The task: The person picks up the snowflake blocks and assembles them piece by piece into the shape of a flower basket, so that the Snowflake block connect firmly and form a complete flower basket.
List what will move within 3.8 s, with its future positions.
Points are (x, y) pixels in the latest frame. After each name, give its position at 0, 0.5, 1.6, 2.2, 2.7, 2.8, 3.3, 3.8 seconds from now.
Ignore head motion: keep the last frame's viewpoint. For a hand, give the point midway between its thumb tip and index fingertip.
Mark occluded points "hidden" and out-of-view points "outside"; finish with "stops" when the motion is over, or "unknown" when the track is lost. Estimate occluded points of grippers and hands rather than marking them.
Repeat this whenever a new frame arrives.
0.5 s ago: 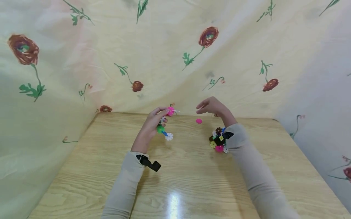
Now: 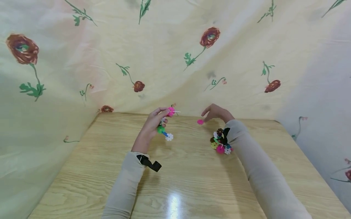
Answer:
pink snowflake block: (200, 122) (200, 122) (205, 128) stops
right hand: (209, 118) (207, 121) (212, 128) stops

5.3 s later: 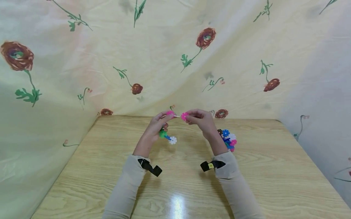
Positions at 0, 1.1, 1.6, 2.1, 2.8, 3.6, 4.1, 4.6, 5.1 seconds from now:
white, green and blue snowflake block chain: (163, 133) (164, 133) (164, 133) (161, 131) (161, 127) (164, 114) (170, 104) (179, 98) (204, 105)
pink snowflake block: hidden hidden hidden hidden (166, 113) (175, 104) (183, 96) (194, 91) (220, 99)
pink snowflake block: (170, 113) (169, 113) (170, 113) (169, 113) (171, 111) (181, 103) (189, 97) (201, 92) (227, 100)
white snowflake block: (177, 116) (176, 114) (176, 115) (176, 115) (177, 113) (185, 107) (193, 102) (204, 98) (229, 107)
pink snowflake block: (185, 117) (181, 113) (182, 114) (182, 116) (182, 115) (188, 110) (195, 106) (205, 103) (228, 112)
left hand: (178, 114) (178, 114) (178, 115) (177, 115) (170, 105) (176, 113) (174, 115) (183, 109) (207, 116)
right hand: (192, 115) (189, 112) (189, 113) (187, 115) (187, 114) (194, 110) (201, 106) (212, 103) (236, 112)

